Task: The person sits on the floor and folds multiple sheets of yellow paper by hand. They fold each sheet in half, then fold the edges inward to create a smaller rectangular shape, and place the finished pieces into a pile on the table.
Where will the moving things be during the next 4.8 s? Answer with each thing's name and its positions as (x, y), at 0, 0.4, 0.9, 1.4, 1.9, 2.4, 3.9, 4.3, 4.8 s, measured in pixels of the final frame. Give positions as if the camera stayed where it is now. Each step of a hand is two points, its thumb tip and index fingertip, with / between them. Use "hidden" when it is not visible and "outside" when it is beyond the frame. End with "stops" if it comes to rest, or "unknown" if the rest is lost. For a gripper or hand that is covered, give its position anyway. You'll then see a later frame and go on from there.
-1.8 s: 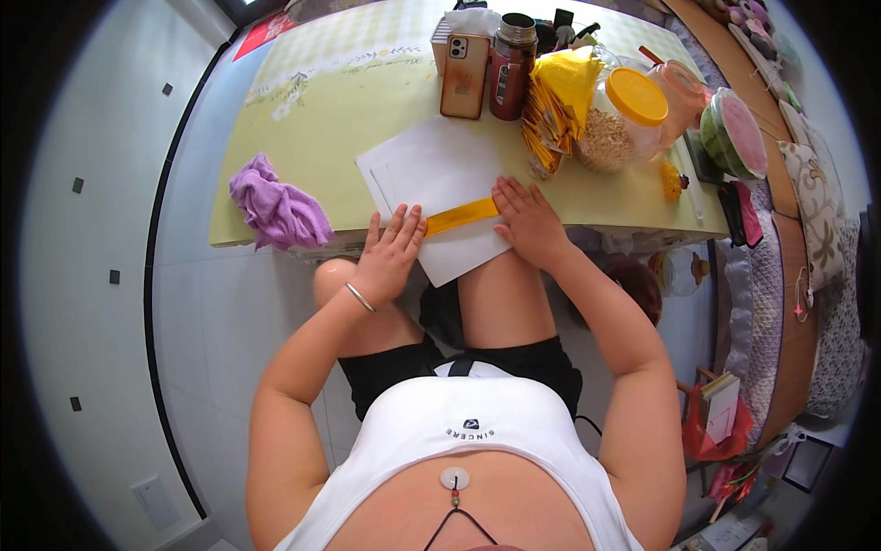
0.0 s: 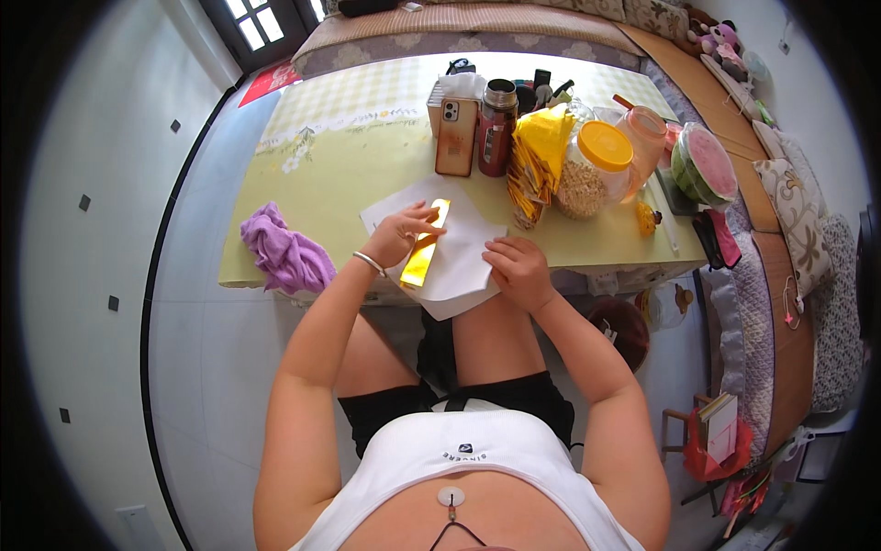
left hand: (407, 239)/(443, 229) (442, 299)/(439, 286) (425, 268)/(420, 266) (422, 238)/(414, 239) (470, 284)/(460, 241) (434, 288)/(429, 241) (410, 280)/(414, 266) (401, 277)/(410, 265) (429, 272)/(428, 262)
right hand: (497, 261)/(493, 256) (469, 288)/(472, 286) (473, 258)/(481, 253) (477, 228)/(488, 230) (481, 228)/(491, 219) (487, 269)/(485, 237) (452, 307)/(433, 271) (469, 295)/(449, 275) (440, 283)/(445, 268)

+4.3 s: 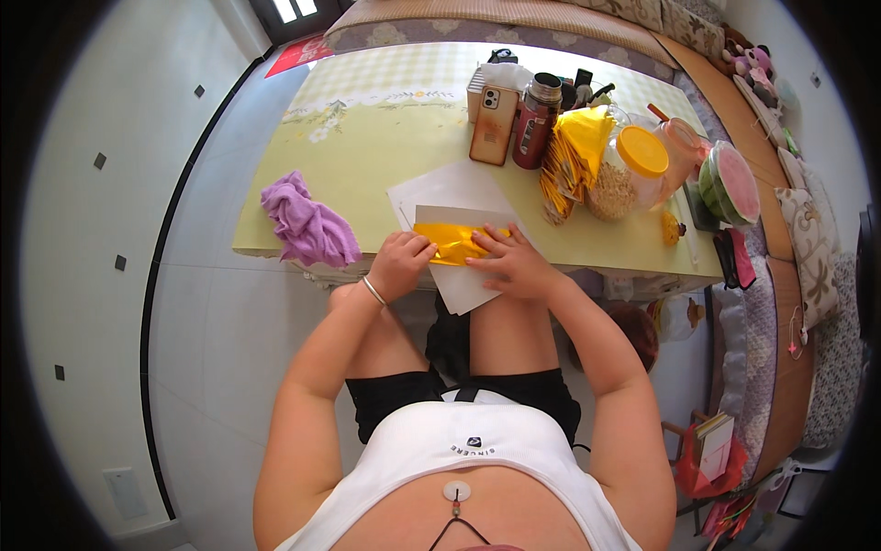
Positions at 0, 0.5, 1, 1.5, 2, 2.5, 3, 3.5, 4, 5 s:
left hand: (422, 260)/(433, 248) (452, 256)/(452, 246) (445, 240)/(440, 232) (447, 239)/(441, 230) (447, 244)/(439, 239) (438, 247)/(428, 240) (442, 257)/(447, 240) (442, 269)/(446, 242) (453, 235)/(443, 221) (441, 257)/(441, 242)
right hand: (489, 284)/(471, 261) (462, 269)/(468, 254) (466, 254)/(477, 258) (466, 252)/(458, 233) (470, 246)/(463, 225) (457, 249)/(467, 245) (456, 245)/(467, 241) (464, 254)/(458, 231) (502, 223)/(492, 197) (503, 245)/(496, 213)

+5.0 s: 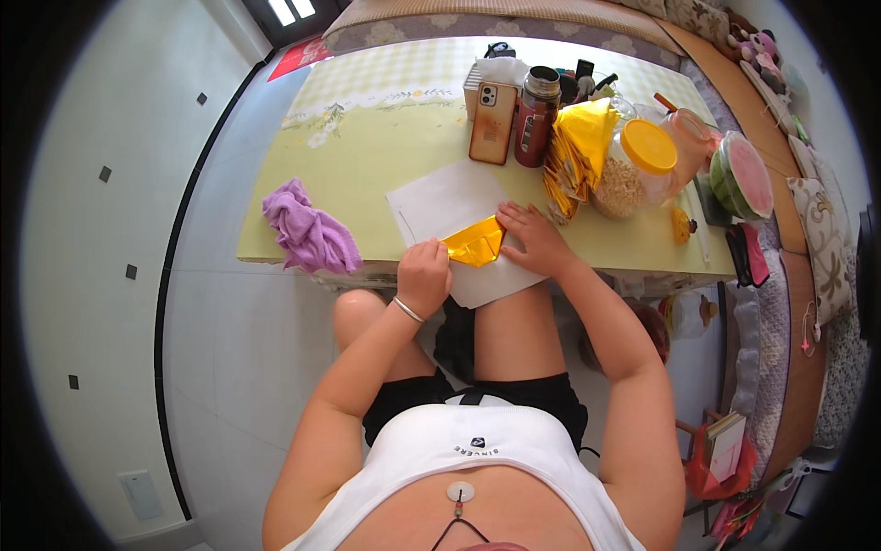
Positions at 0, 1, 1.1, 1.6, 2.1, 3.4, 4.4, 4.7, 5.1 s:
gold foil paper sheet: (474, 242) (465, 216) (462, 210) (458, 208) (472, 216) (584, 127) stops
stack of white-backed paper sheets: (467, 231) (467, 231) (467, 231) (467, 231) (467, 231) (467, 231) (453, 234) stops
left hand: (443, 261)/(442, 246) (426, 230)/(424, 230) (421, 222)/(418, 221) (415, 219)/(417, 212) (431, 220)/(432, 205) (587, 147)/(584, 152) (405, 263)/(420, 232) (424, 287)/(436, 258) (424, 285)/(438, 261)
right hand: (506, 246)/(498, 214) (507, 226)/(509, 220) (504, 218)/(508, 215) (509, 219)/(506, 214) (525, 228)/(523, 223) (583, 248)/(574, 243) (507, 271)/(497, 245) stops

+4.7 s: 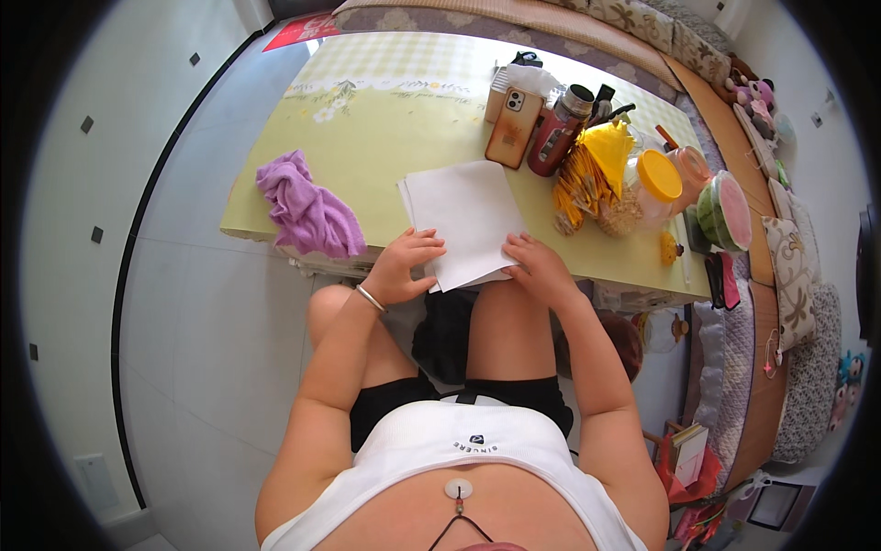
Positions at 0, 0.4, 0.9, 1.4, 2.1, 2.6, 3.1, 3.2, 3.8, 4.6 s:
gold foil paper sheet: (465, 225) (467, 229) (470, 226) (469, 226) (467, 214) (468, 207) (465, 211) (467, 214) stops
left hand: (428, 280)/(445, 252) (428, 278)/(446, 256) (428, 278)/(449, 247) (426, 272)/(447, 242) (435, 272)/(445, 240) (436, 243)/(443, 238) (433, 251)/(437, 242) (431, 254)/(435, 248) (421, 243)/(412, 249) (434, 246)/(456, 220)
right hand: (508, 271)/(505, 247) (511, 267)/(505, 251) (517, 278)/(509, 254) (528, 277)/(514, 253) (526, 254)/(521, 245) (530, 251)/(522, 245) (517, 259)/(514, 234) (520, 256)/(516, 232) (502, 227)/(517, 234) (503, 227)/(517, 228)

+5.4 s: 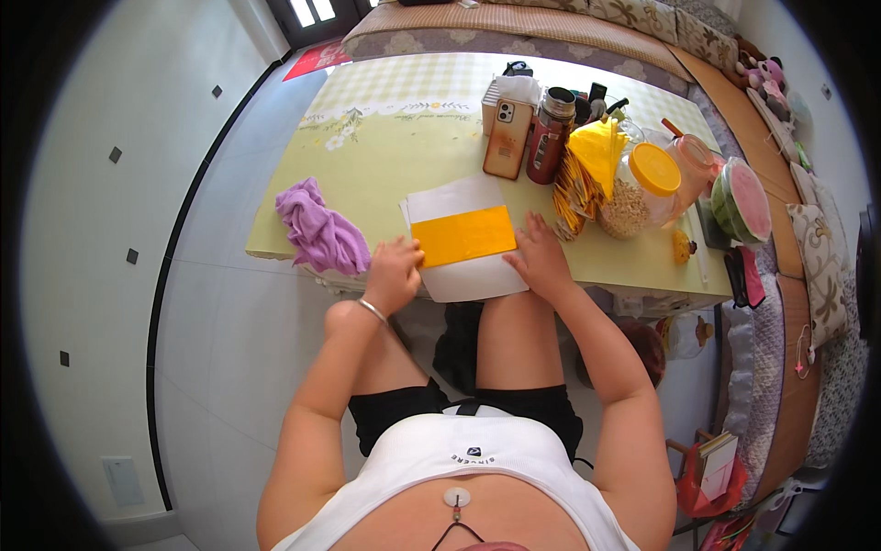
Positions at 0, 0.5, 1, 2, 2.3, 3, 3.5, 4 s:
gold foil paper sheet: (464, 236) (462, 232) (463, 238) (473, 247) (471, 248) (470, 249) (473, 251) (480, 245)
left hand: (412, 271)/(418, 246) (417, 232)/(414, 226) (421, 233)/(421, 236) (434, 258)/(424, 252) (433, 254)/(424, 249) (436, 252)/(425, 248) (448, 280)/(458, 242) (463, 260)/(456, 252)
right hand: (505, 255)/(516, 224) (498, 227)/(508, 210) (503, 220)/(503, 229) (515, 236)/(519, 244) (515, 243)/(523, 248) (505, 243)/(516, 228) (476, 282)/(484, 243) (511, 253)/(511, 250)

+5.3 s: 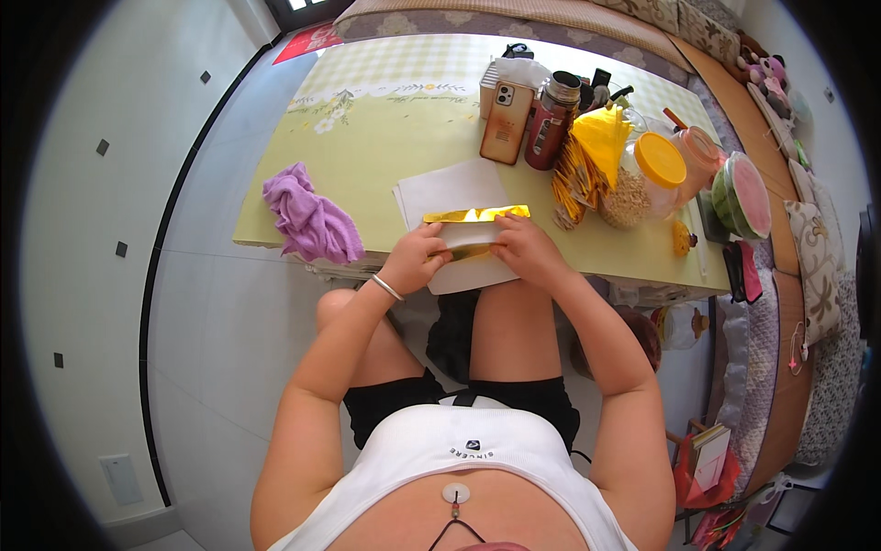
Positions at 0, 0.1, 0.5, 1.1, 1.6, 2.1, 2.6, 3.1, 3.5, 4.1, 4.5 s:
gold foil paper sheet: (474, 233) (471, 230) (474, 225) (471, 219) (471, 218) (474, 221) (474, 217) (473, 216) (473, 213) (455, 213) (456, 213)
left hand: (445, 257)/(442, 254) (443, 249)/(439, 247) (444, 231)/(438, 229) (481, 254)/(474, 220) (491, 263)/(475, 218) (462, 273)/(455, 223) (453, 248)/(450, 220) (445, 247)/(447, 230) (449, 230)/(451, 219) (463, 230)/(455, 235) (463, 228)/(454, 233)
right hand: (494, 247)/(500, 245) (500, 239)/(508, 237) (501, 219)/(511, 219) (498, 207)/(510, 211) (499, 206)/(511, 204) (500, 252)/(501, 216) (473, 277)/(481, 229) (514, 237)/(507, 223) (509, 236)/(509, 236) (478, 248)/(479, 218) (459, 278)/(472, 227)

